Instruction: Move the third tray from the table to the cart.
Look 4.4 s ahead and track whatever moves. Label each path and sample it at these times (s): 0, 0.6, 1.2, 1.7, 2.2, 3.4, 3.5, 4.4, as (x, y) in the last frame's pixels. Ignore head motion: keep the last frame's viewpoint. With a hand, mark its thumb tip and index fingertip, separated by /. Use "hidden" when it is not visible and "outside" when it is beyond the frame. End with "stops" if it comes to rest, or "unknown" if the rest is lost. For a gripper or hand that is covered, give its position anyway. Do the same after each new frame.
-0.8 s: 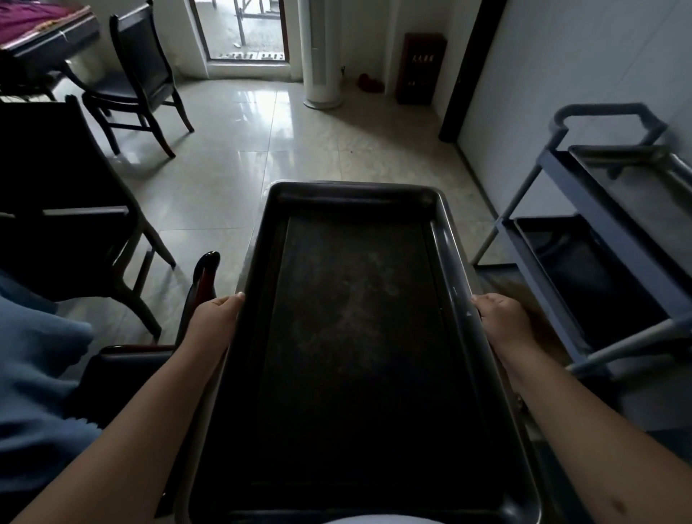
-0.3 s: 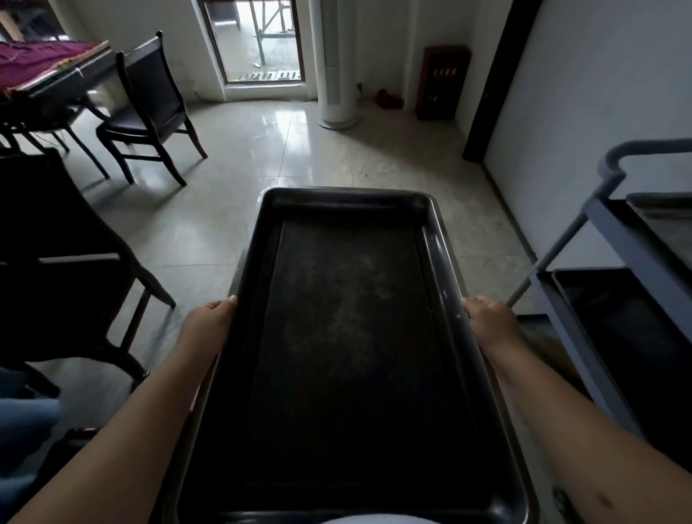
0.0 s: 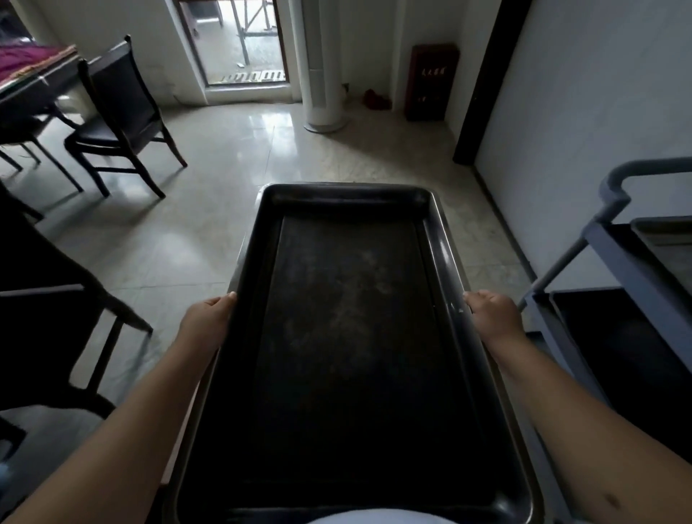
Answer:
dark rectangular metal tray: (349, 324) (402, 247) (434, 331) (465, 379) (504, 400) (519, 395) (518, 393) (531, 388)
left hand: (234, 293)/(243, 304) (356, 189)/(351, 203) (429, 248)/(423, 256) (454, 303)/(440, 308) (491, 344)/(478, 347) (507, 347)/(498, 353) (507, 348)/(499, 353) (504, 350)/(501, 357)
right hand: (467, 293)/(469, 315) (498, 297)/(484, 312) (523, 436)/(500, 434) (530, 474)/(513, 477) (551, 470)/(537, 478) (575, 450)/(566, 451) (568, 456)/(561, 453) (563, 486)/(555, 493)

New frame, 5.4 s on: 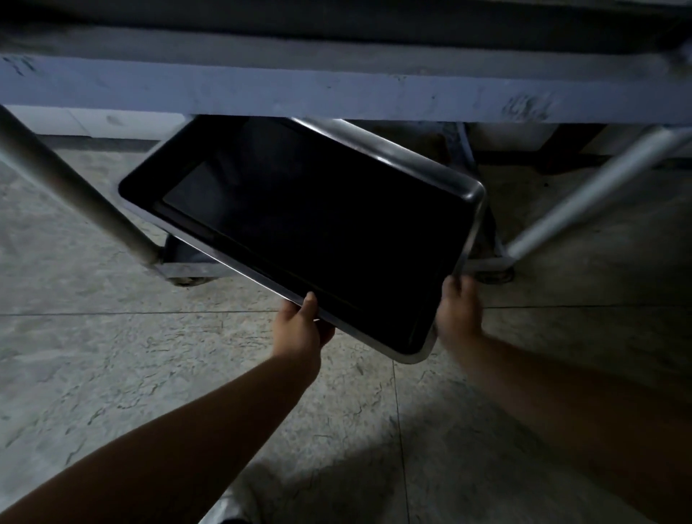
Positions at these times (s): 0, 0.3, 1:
dark rectangular metal tray: (311, 214) (314, 204) (322, 176)
left hand: (310, 298)/(319, 294) (332, 284)/(339, 282) (383, 248)/(394, 255)
right hand: (452, 276)/(448, 280) (453, 295)/(441, 301) (439, 249)/(429, 253)

